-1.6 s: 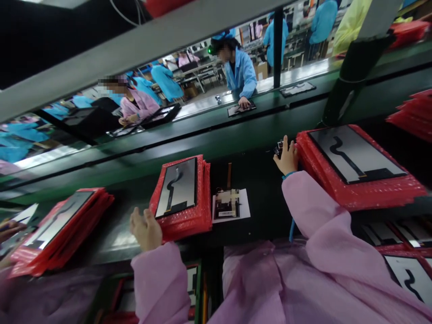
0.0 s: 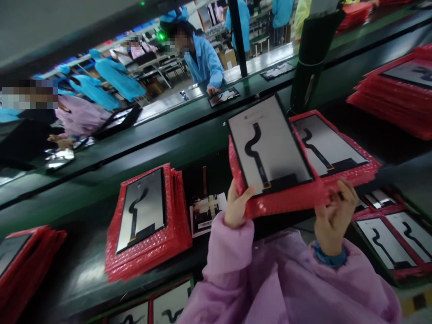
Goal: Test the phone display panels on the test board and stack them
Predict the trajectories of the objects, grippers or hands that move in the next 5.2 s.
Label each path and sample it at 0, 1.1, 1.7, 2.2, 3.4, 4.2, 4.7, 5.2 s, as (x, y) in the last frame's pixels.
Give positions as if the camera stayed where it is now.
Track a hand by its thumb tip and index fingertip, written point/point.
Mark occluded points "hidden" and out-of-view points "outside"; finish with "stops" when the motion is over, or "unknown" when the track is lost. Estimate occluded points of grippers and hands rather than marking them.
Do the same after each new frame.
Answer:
display panel on red bubble sleeve: (269, 148) (250, 185) stops
blue marker pen: hidden (275, 165) (266, 216) hidden hidden (381, 153) (285, 226) (271, 234)
left hand: (258, 184)/(250, 174) (244, 218)/(242, 207) (259, 234)/(263, 232) (226, 227)/(232, 243) (231, 220)/(236, 226) (230, 222)/(235, 225) (262, 251)/(274, 254) (253, 253)/(255, 236)
right hand: (315, 200)/(331, 180) (281, 176)/(283, 173) (251, 225)/(261, 232) unknown

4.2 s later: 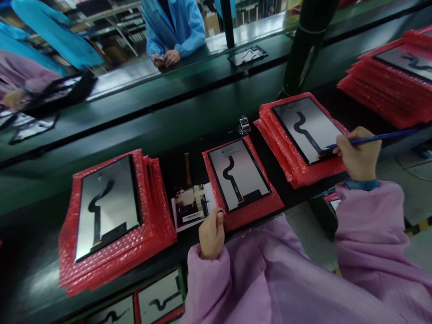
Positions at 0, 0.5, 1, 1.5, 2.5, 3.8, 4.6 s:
display panel on red bubble sleeve: (238, 175) (238, 175) (238, 175) (238, 175) (238, 175) (230, 173) (230, 174)
blue marker pen: (370, 140) (279, 215) (268, 222) (248, 209) (257, 148) stops
left hand: (219, 213)/(224, 216) (255, 242)/(266, 242) (245, 245)/(246, 227) (217, 228)/(219, 205) (183, 162)/(173, 157) (189, 165)/(195, 172) (207, 176)/(211, 182)
right hand: (338, 137)/(346, 144) (264, 210)/(268, 226) (245, 225)/(237, 223) (220, 215)/(217, 224) (228, 180)/(225, 157) (218, 176)/(219, 146) (213, 177)/(215, 181)

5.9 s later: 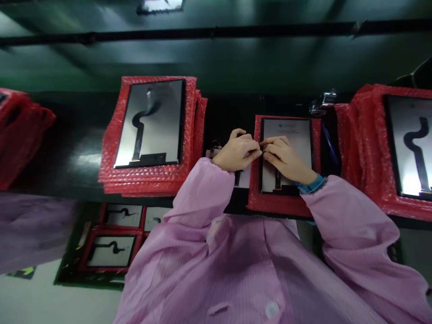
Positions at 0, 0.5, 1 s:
left hand: (259, 151)/(256, 156) (260, 152)/(257, 155) (234, 176)/(236, 167)
right hand: (263, 153)/(261, 158) (262, 156)/(260, 158) (276, 144)/(270, 137)

